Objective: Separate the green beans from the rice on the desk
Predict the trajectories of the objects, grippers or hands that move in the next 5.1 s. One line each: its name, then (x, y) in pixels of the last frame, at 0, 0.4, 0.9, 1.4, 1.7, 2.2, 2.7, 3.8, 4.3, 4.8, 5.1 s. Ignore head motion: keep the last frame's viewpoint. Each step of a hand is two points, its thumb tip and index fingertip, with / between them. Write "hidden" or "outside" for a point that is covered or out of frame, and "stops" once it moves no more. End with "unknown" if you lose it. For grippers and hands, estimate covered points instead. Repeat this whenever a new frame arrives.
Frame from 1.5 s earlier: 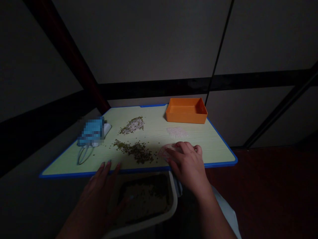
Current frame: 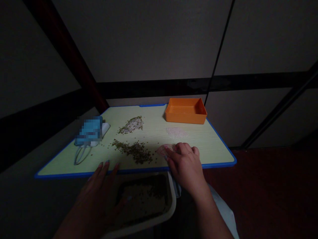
clear pink plastic protractor: (165, 151) (169, 147) (167, 149) (164, 154) (169, 148) (170, 146) (169, 146) (142, 141) (147, 147) (151, 144) (156, 137)
left hand: (121, 196)/(118, 168) (121, 197)/(118, 168) (120, 197)/(117, 169) (121, 196)/(118, 168) (120, 197)/(117, 168) (121, 198)/(117, 169) (125, 195)/(119, 169) (127, 196)/(118, 170) (126, 195)/(119, 168) stops
right hand: (169, 158)/(164, 149) (173, 156)/(168, 145) (174, 155)/(164, 146) (168, 158)/(157, 150) (172, 156)/(165, 144) (176, 153)/(171, 146) (175, 152)/(171, 146) (143, 142)/(138, 144) (155, 145)/(149, 147) (160, 140)/(154, 142) (162, 135)/(155, 132)

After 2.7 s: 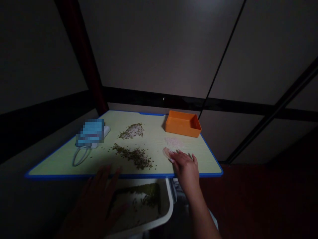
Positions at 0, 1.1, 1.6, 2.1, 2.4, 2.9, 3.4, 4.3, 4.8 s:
clear pink plastic protractor: (168, 154) (144, 147) (149, 153) (152, 151) (156, 145) (158, 151) (158, 156) (166, 148) (162, 147)
right hand: (173, 161)/(170, 154) (145, 149)/(139, 150) (156, 152)/(150, 154) (161, 148)/(155, 149) (162, 143)/(156, 140) (163, 149)/(153, 146) (166, 155)/(154, 151) (171, 148)/(163, 143) (168, 144)/(162, 144)

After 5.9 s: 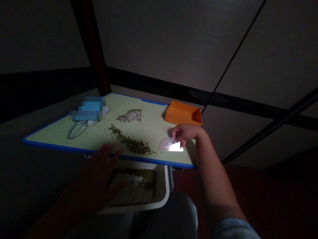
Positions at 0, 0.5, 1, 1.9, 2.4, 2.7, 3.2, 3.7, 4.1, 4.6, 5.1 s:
clear pink plastic protractor: (170, 145) (169, 153) (168, 145) (167, 146) (168, 150) (166, 150) (165, 148) (166, 146) (166, 148) (163, 149) (161, 149)
right hand: (175, 144)/(174, 141) (173, 154)/(173, 148) (172, 146)/(174, 141) (173, 146)/(174, 142) (173, 148)/(173, 145) (170, 149)/(172, 145) (170, 148)/(172, 144) (171, 146)/(173, 142) (171, 147)/(173, 143) (167, 149)/(170, 145) (164, 149)/(167, 145)

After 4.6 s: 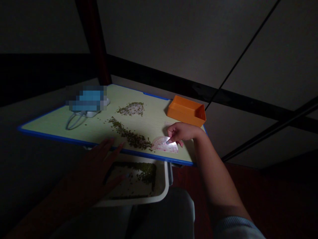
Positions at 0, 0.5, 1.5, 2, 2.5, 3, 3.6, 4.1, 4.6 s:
clear pink plastic protractor: (165, 145) (163, 144) (160, 142) (159, 142) (158, 146) (159, 148) (158, 146) (158, 147) (159, 148)
right hand: (169, 145)/(172, 141) (166, 145)/(170, 141) (163, 142)/(167, 138) (163, 142)/(165, 139) (162, 146)/(166, 142) (164, 149)/(166, 145) (162, 146)/(166, 143) (163, 147)/(166, 144) (164, 149)/(167, 145)

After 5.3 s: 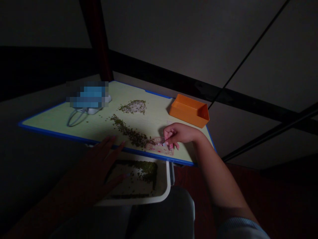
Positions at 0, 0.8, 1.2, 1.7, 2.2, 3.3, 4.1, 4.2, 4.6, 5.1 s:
right hand: (164, 147)/(168, 143) (163, 146)/(166, 143) (161, 145)/(165, 141) (166, 142)/(169, 139) (161, 141)/(163, 138) (162, 144)/(165, 143) (161, 144)/(163, 142) stops

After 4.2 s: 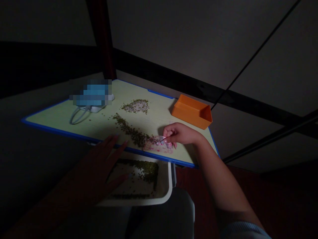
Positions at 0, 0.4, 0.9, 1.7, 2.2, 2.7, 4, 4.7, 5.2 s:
clear pink plastic protractor: (158, 145) (158, 144) (158, 144) (159, 146) (158, 145) (163, 141) (158, 138) (163, 140) (162, 141)
right hand: (164, 144)/(166, 142) (163, 143)/(165, 141) (163, 144)/(165, 142) (164, 146)/(166, 143) (162, 145)/(166, 143) (168, 141)/(171, 139) (162, 136)/(164, 136) (168, 138)/(167, 137) (167, 138)/(166, 138)

